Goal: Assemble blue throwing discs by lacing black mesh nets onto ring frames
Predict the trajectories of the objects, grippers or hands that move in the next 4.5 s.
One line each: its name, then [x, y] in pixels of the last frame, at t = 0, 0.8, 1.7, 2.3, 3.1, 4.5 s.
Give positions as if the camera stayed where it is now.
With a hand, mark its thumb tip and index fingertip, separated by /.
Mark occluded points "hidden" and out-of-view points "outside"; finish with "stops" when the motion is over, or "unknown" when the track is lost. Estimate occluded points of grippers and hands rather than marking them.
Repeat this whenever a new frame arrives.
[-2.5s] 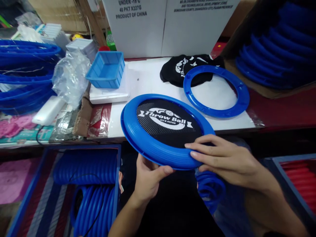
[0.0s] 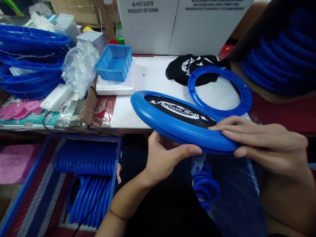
blue throwing disc with black mesh net: [184, 120] [184, 121] [174, 128] [184, 121] [191, 117] [166, 119]
left hand: [209, 150]/[184, 135] [203, 144]/[182, 129] [173, 160]/[167, 150] [199, 143]/[185, 131] [217, 136]/[191, 117] [150, 133]/[152, 135]
right hand: [229, 152]/[228, 132] [230, 150]/[229, 130] [203, 166]/[196, 153] [225, 150]/[226, 135] [235, 144]/[240, 128] [178, 155]/[169, 148]

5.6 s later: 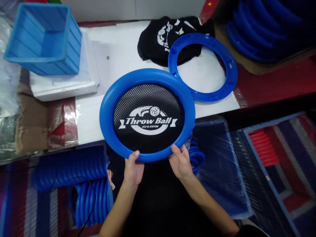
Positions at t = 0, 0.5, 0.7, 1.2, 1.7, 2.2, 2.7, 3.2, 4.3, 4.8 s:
blue throwing disc with black mesh net: [148, 115] [149, 116] [149, 117] [147, 114] [146, 116] [150, 117] [151, 125] [147, 122] [156, 158] [157, 159]
right hand: [172, 144]/[171, 140] [182, 136]/[180, 132] [180, 137]/[180, 133] [180, 135]/[183, 127] [178, 134]/[186, 124] [181, 132]/[181, 125] [187, 136]/[184, 135] [182, 139]/[182, 129] [176, 172]/[173, 160] [178, 168]/[171, 147]

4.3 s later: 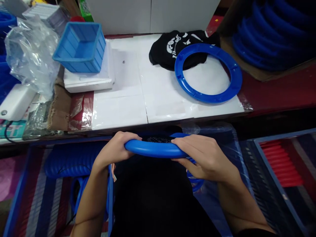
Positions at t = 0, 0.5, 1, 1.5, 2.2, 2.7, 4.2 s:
blue throwing disc with black mesh net: [157, 145] [158, 144] [164, 144] [163, 148] [160, 149] [161, 147] [161, 146]
left hand: [133, 148]/[143, 143] [139, 150]/[146, 139] [155, 158]/[161, 140] [155, 160]/[160, 145] [148, 166]/[153, 144] [135, 154]/[141, 138] [142, 159]/[146, 140]
right hand: [174, 155]/[172, 144] [177, 157]/[171, 136] [180, 149]/[175, 144] [170, 160]/[167, 149] [173, 156]/[168, 147] [182, 161]/[173, 145] [178, 156]/[174, 144]

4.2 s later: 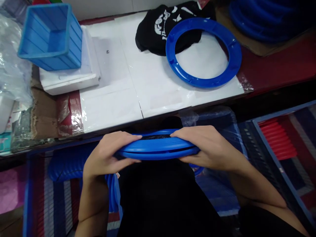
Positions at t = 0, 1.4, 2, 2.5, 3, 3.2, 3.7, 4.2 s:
blue throwing disc with black mesh net: [157, 144] [152, 150] [139, 148] [156, 141] [153, 137] [155, 134] [160, 130] [144, 107]
left hand: [138, 160]/[141, 139] [154, 171]/[157, 150] [104, 173]/[111, 150] [154, 157]/[151, 137] [143, 152]/[142, 133] [130, 155]/[131, 132] [144, 141]/[145, 125] [97, 85]/[103, 92]
right hand: [176, 151]/[171, 139] [158, 167]/[156, 151] [172, 154]/[162, 139] [167, 154]/[162, 135] [169, 148]/[164, 127] [180, 144]/[174, 120] [177, 136]/[177, 120] [183, 106]/[178, 103]

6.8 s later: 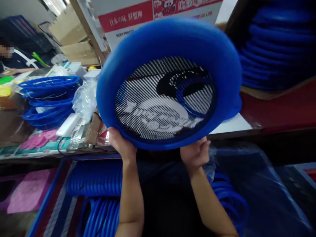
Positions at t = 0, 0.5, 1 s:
blue throwing disc with black mesh net: [168, 91] [175, 132] [173, 121]

